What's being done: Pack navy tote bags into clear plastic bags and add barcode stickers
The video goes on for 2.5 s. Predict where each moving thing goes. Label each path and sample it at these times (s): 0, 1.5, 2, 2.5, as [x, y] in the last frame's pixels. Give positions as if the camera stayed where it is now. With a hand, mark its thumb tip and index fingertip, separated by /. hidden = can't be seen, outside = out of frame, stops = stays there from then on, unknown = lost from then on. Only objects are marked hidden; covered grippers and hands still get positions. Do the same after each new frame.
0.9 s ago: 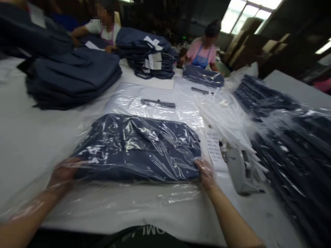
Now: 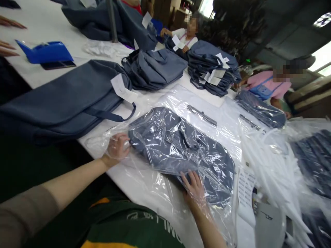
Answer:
navy tote bag in clear plastic bag: [180, 152] [170, 154] [169, 151] [165, 150]
white barcode sticker sheet: [246, 196] [246, 196] [249, 223] [261, 221]
left hand: [129, 149]/[131, 142] [175, 177]/[183, 161] [163, 185]/[177, 177] [139, 202]/[154, 194]
right hand: [188, 187]/[181, 173] [178, 187]/[173, 171] outside outside

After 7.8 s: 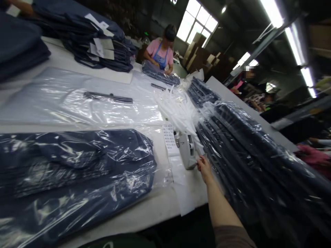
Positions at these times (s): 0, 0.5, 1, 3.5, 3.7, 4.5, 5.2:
navy tote bag in clear plastic bag: hidden hidden [57, 192] [28, 202] [46, 193] [79, 186] [79, 196]

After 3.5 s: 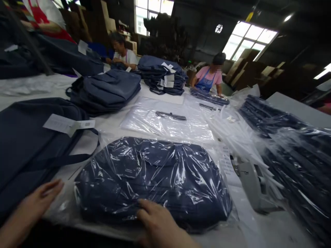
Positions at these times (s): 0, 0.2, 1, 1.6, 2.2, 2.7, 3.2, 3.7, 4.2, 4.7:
navy tote bag in clear plastic bag: [153, 183] [156, 180] [161, 182] [162, 191] [169, 189] [168, 187] [194, 181] stops
white barcode sticker sheet: [231, 172] [231, 172] [231, 172] [231, 172] [231, 172] [231, 172] [229, 178] [239, 198] [240, 177] [237, 176]
right hand: [135, 242]/[137, 213] [185, 186]/[183, 174] [215, 182]/[215, 175] [192, 215]/[190, 190] [205, 219]/[205, 196] [224, 221]/[225, 204] [247, 231]/[244, 227] unknown

